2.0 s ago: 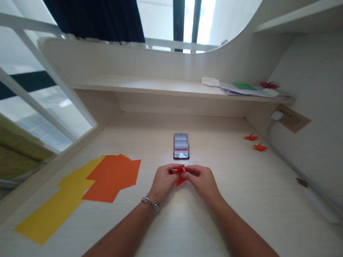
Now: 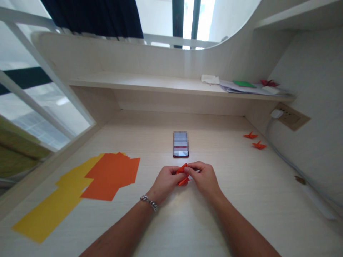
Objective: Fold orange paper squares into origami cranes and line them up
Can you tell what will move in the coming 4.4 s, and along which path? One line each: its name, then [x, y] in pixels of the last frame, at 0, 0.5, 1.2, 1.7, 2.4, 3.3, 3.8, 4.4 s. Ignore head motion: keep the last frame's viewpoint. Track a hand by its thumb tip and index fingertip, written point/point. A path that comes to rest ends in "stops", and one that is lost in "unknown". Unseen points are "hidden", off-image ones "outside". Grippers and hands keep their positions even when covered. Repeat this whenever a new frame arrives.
left hand: [189, 174]/[189, 178] [189, 177]/[190, 181] [188, 179]/[188, 185] [189, 177]/[190, 181] [186, 171]/[189, 169] [185, 169]/[186, 163] [181, 164]/[185, 159] [185, 170]/[188, 165]

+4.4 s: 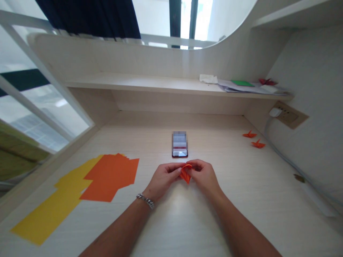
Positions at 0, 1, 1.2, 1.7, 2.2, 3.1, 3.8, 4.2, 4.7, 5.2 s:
partly folded orange paper: [185, 173] [185, 173] [186, 174] [185, 173] [184, 175] [182, 178] [182, 179] [184, 181] stops
left hand: [184, 170]/[187, 165] [184, 169]/[186, 166] [185, 172]/[187, 166] [185, 169]/[188, 165] [185, 170]/[185, 167] [185, 174]/[185, 174] [187, 177]/[185, 179] [189, 177]/[188, 179] [189, 178]/[187, 181] [188, 178]/[186, 182]

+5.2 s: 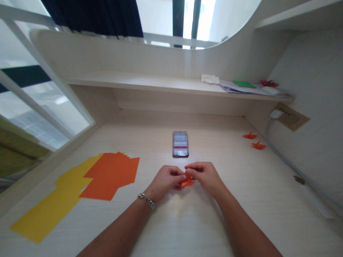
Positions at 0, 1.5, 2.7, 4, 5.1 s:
partly folded orange paper: [187, 181] [185, 177] [185, 171] stops
left hand: [189, 178]/[187, 181] [188, 173]/[189, 174] [189, 173]/[187, 162] [188, 175]/[187, 160] [185, 168]/[185, 163]
right hand: [186, 172]/[185, 169] [186, 170]/[184, 165] [188, 167]/[186, 162] [189, 166]/[189, 161] [186, 168]/[187, 164]

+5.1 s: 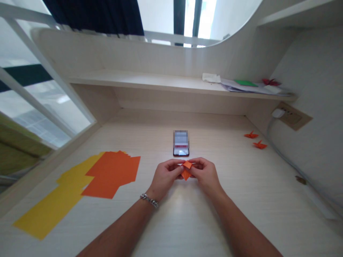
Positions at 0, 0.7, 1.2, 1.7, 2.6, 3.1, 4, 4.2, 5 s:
left hand: [186, 167]/[186, 162] [183, 167]/[183, 164] [184, 168]/[185, 165] [187, 167]/[185, 159] [190, 173]/[187, 162] [191, 173]/[188, 177] [185, 170]/[187, 169] [183, 166]/[182, 164] [186, 171]/[186, 166]
right hand: [187, 167]/[188, 163] [189, 168]/[188, 163] [188, 167]/[187, 164] [187, 168]/[189, 165] [190, 165]/[197, 165] [185, 169]/[187, 170] [188, 168]/[187, 166] [188, 168]/[187, 165] [185, 171]/[183, 167]

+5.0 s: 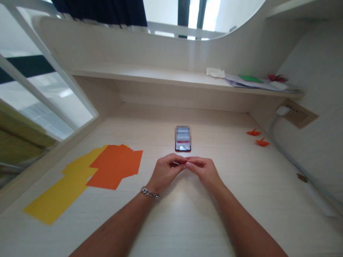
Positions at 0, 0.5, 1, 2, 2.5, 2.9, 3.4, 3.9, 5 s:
partly folded orange paper: [183, 162] [188, 169] [186, 162] [184, 158] [184, 159] [183, 161] [183, 165] [183, 168] [182, 163]
left hand: [188, 166]/[187, 161] [188, 169]/[187, 160] [188, 168]/[187, 162] [185, 165]/[182, 152] [185, 165]/[184, 152] [184, 164]/[183, 155] [187, 167]/[185, 158] [186, 166]/[186, 163] [182, 161]/[184, 161]
right hand: [187, 165]/[185, 162] [189, 165]/[187, 166] [189, 164]/[186, 162] [186, 169]/[185, 161] [191, 162]/[187, 162] [190, 164]/[185, 161] [194, 158]/[190, 154] [189, 161]/[186, 162] [188, 161]/[186, 157]

